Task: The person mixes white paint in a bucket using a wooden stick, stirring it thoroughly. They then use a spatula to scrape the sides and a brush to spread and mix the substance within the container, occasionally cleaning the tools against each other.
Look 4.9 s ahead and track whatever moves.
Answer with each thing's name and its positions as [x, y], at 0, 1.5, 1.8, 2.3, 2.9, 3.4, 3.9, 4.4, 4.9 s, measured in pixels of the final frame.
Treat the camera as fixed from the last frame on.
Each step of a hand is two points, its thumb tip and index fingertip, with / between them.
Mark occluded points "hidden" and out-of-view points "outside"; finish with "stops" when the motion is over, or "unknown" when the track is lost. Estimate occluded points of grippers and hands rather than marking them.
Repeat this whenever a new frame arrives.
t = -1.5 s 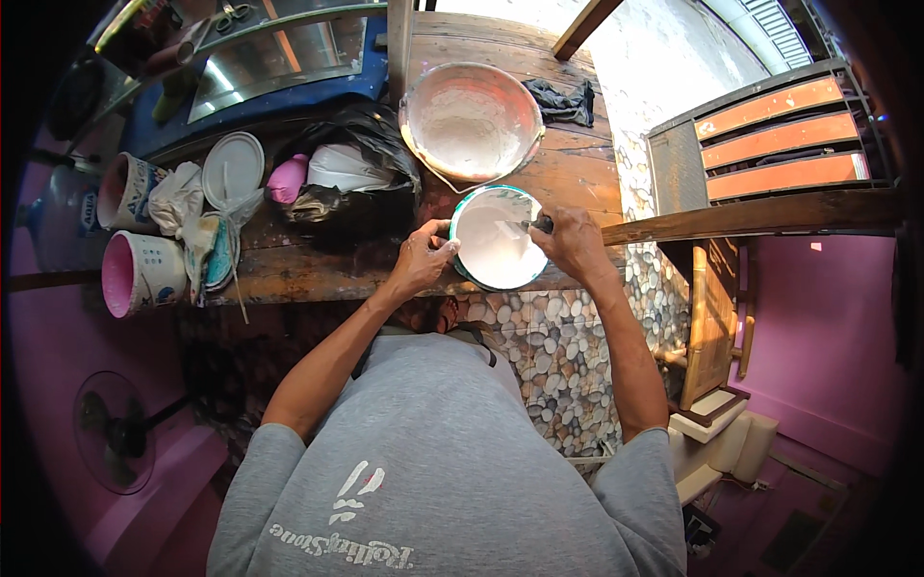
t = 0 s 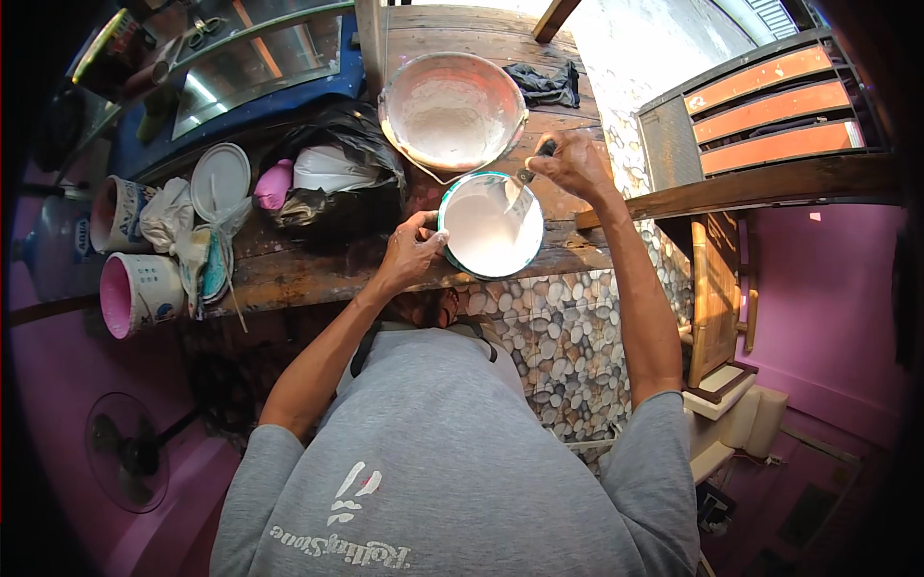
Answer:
green and white paint bucket: [491, 226] [488, 225] [482, 225] [482, 225] [479, 227] [520, 245] stops
black-handled putty knife: [525, 180] [477, 238] [479, 232] [480, 228] [497, 226] [532, 249] [536, 242] [535, 233] [529, 230]
left hand: [446, 235]/[443, 221] [441, 235]/[439, 215] [438, 236]/[437, 217] [435, 236]/[431, 218] [433, 221]/[434, 215] [494, 251]/[478, 241] [504, 250]/[488, 239] stops
right hand: [533, 163]/[546, 156] [477, 250]/[484, 242] [484, 228]/[494, 221] [478, 236]/[487, 228] [495, 232]/[504, 226] [533, 258]/[544, 253] [540, 250]/[550, 250] [541, 242]/[549, 242] [535, 241]/[543, 239]

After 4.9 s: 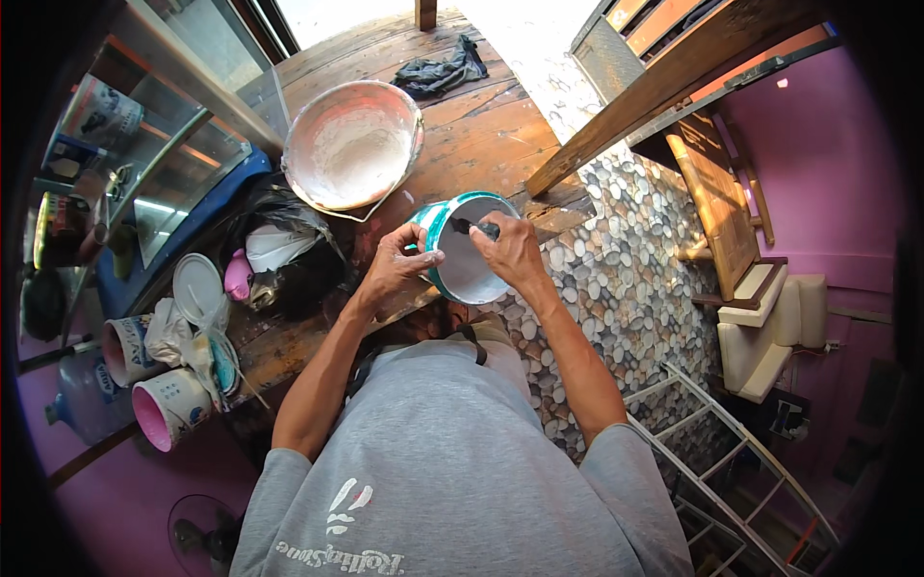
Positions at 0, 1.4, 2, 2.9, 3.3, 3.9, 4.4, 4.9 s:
black-handled putty knife: [466, 226] [481, 248] [464, 274] [460, 261] [490, 252] [486, 247] [475, 229] [458, 232]
right hand: [475, 235]/[485, 229] [489, 251]/[502, 244] [475, 278]/[486, 270] [471, 260]/[482, 257] [497, 255]/[509, 253] [491, 247]/[505, 245] [481, 232]/[494, 228] [469, 237]/[481, 234]

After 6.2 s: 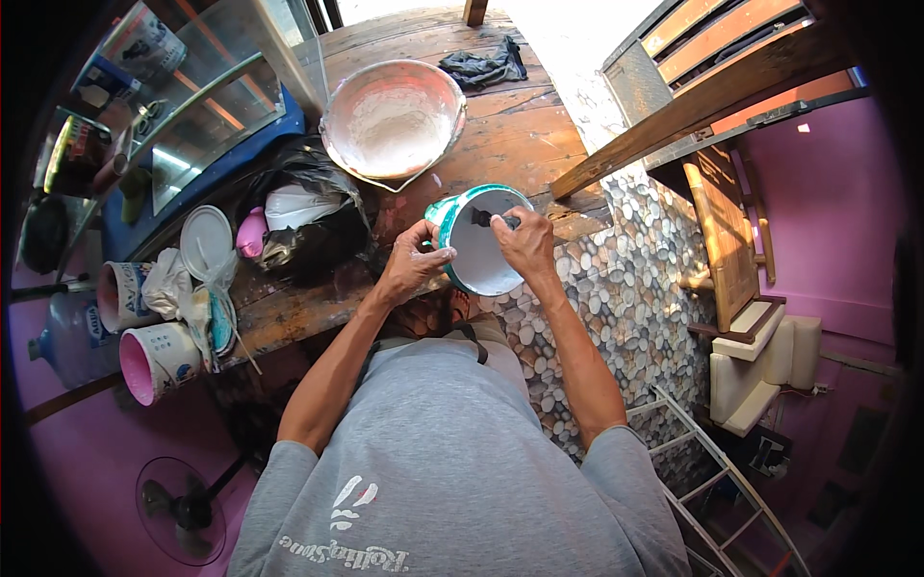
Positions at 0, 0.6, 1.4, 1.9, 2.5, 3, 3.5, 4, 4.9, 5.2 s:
green and white paint bucket: [482, 238] [484, 242] [488, 241] [487, 236] [456, 225] stops
black-handled putty knife: [485, 218] [502, 238] [484, 228] [501, 256] [513, 252] [500, 252] [510, 250] [509, 249] stops
wide white paintbrush: [199, 320] [199, 320] [199, 320] [199, 320] [199, 320] [199, 320] [199, 320] [201, 326] [205, 337] [202, 341]
left hand: [455, 251]/[440, 244] [455, 253]/[440, 245] [464, 253]/[446, 246] [455, 245]/[440, 241] [412, 233]/[407, 231] [364, 298]/[357, 293] [214, 352]/[203, 352] [215, 353]/[207, 351] [214, 362]/[221, 359] [204, 365]/[213, 361]
right hand: [495, 220]/[504, 221] [508, 239]/[522, 240] [493, 233]/[505, 228] [510, 255]/[520, 252] [537, 272]/[544, 264] [527, 285]/[535, 277] [537, 283]/[546, 278] stops

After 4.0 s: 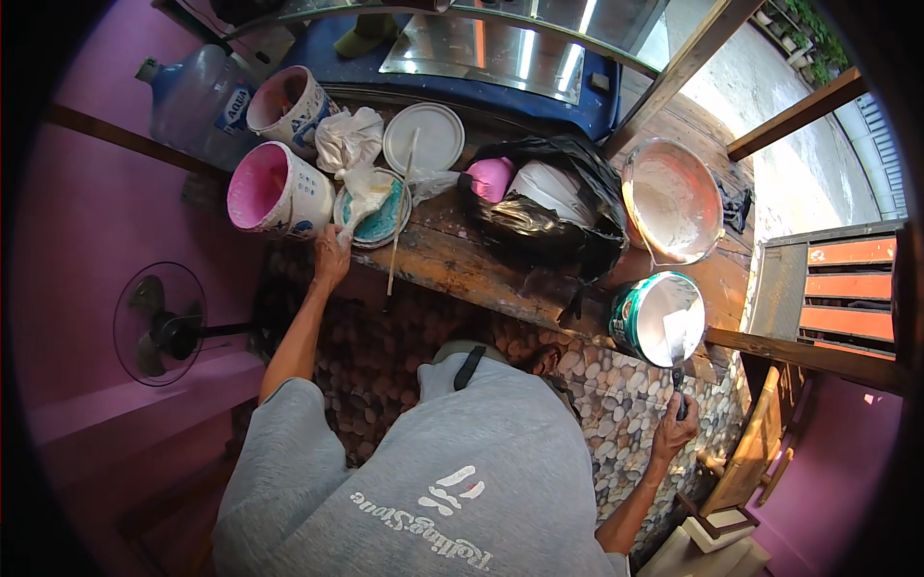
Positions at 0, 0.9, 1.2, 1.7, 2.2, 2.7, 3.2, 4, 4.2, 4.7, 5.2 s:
wide white paintbrush: [361, 203] [368, 220] [362, 221] [353, 211] [363, 210] [360, 221] [365, 224] [363, 225] [361, 222] [372, 218] [347, 213]
left hand: [347, 236]/[339, 228] [349, 246]/[354, 248] [338, 240]/[347, 243] [342, 238]/[340, 228] [351, 233]/[353, 229] [342, 244]/[344, 237] [342, 244]/[344, 236] [337, 234]/[342, 236] [341, 224]/[341, 230] [363, 204]/[345, 201] [323, 232]/[317, 235]

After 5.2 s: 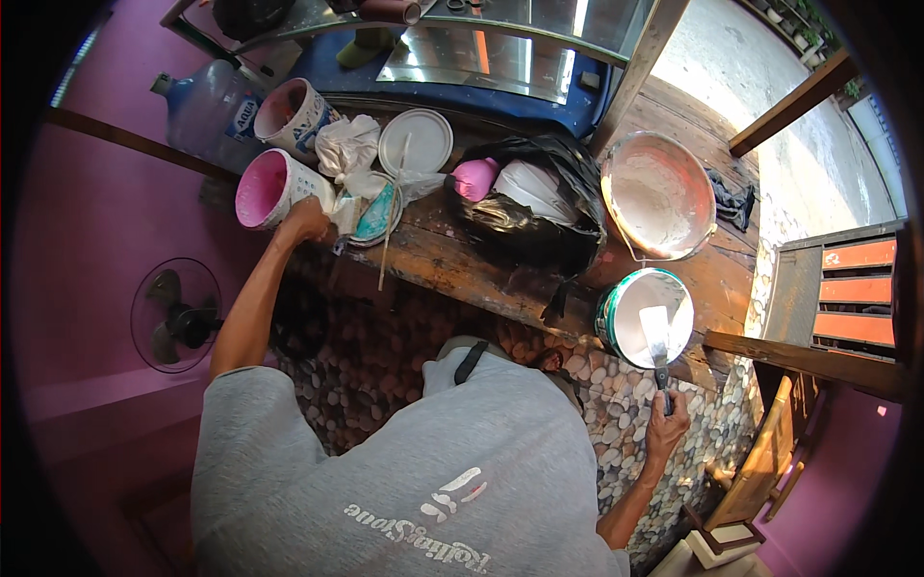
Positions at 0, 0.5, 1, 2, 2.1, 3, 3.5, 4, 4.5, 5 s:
wide white paintbrush: [344, 213] [350, 217] [363, 228] [366, 220] [360, 219] [373, 208] [358, 212] [556, 256] [675, 356] [669, 394]
left hand: [323, 231]/[318, 234] [333, 239]/[325, 239] [349, 252]/[344, 242] [360, 243]/[356, 230] [365, 245]/[362, 237] [360, 218]/[352, 217] [323, 234]/[323, 249] [522, 293]/[522, 300] [638, 392]/[634, 374] [634, 412]/[636, 398]
right hand: [662, 393]/[665, 396] [664, 393]/[666, 397] [663, 393]/[665, 399] [662, 395]/[665, 402] [662, 396]/[665, 400] [666, 393]/[674, 390] [663, 397]/[671, 394] [641, 396]/[651, 390] [653, 396]/[630, 389] [646, 399]/[629, 386]

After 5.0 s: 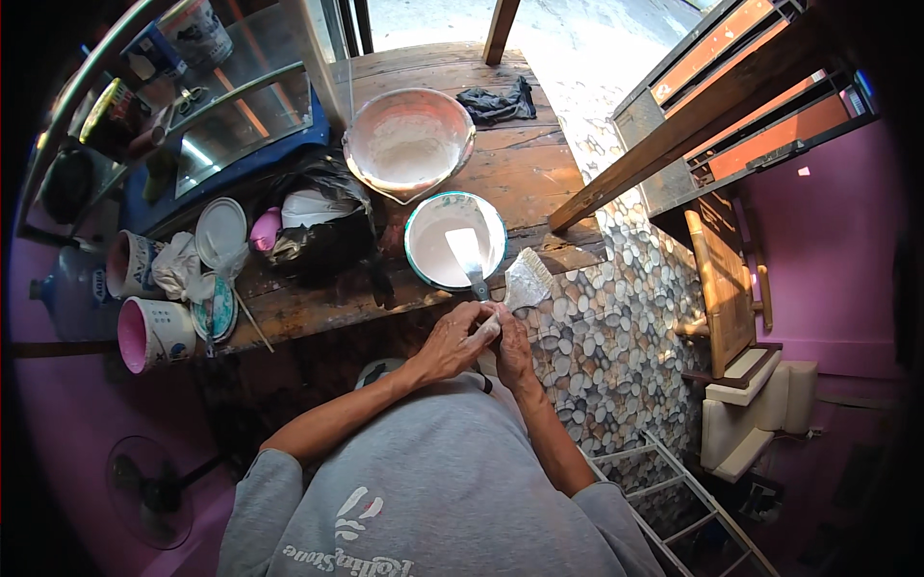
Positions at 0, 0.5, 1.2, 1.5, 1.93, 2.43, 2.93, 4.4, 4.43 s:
black-handled putty knife: [474, 270] [472, 271] [455, 266] [443, 259] [428, 266] [414, 263] [413, 263] [362, 231] [363, 229]
wide white paintbrush: [520, 290] [517, 285] [534, 257] [511, 255] [483, 247] [521, 222] [467, 243] stops
left hand: [491, 327]/[486, 314] [479, 290]/[488, 302] [441, 291]/[442, 301] [421, 278]/[418, 296] [407, 278]/[402, 301] [396, 279]/[392, 279] [394, 277]/[390, 264] [398, 259]/[397, 270] [401, 254]/[400, 265]
right hand: [501, 309]/[481, 309] [501, 305]/[477, 301] [540, 297]/[550, 315] [542, 277]/[550, 283] [514, 246]/[529, 250] [546, 238]/[553, 237] [523, 256]/[509, 240] [497, 263]/[502, 245] [494, 261]/[498, 244]

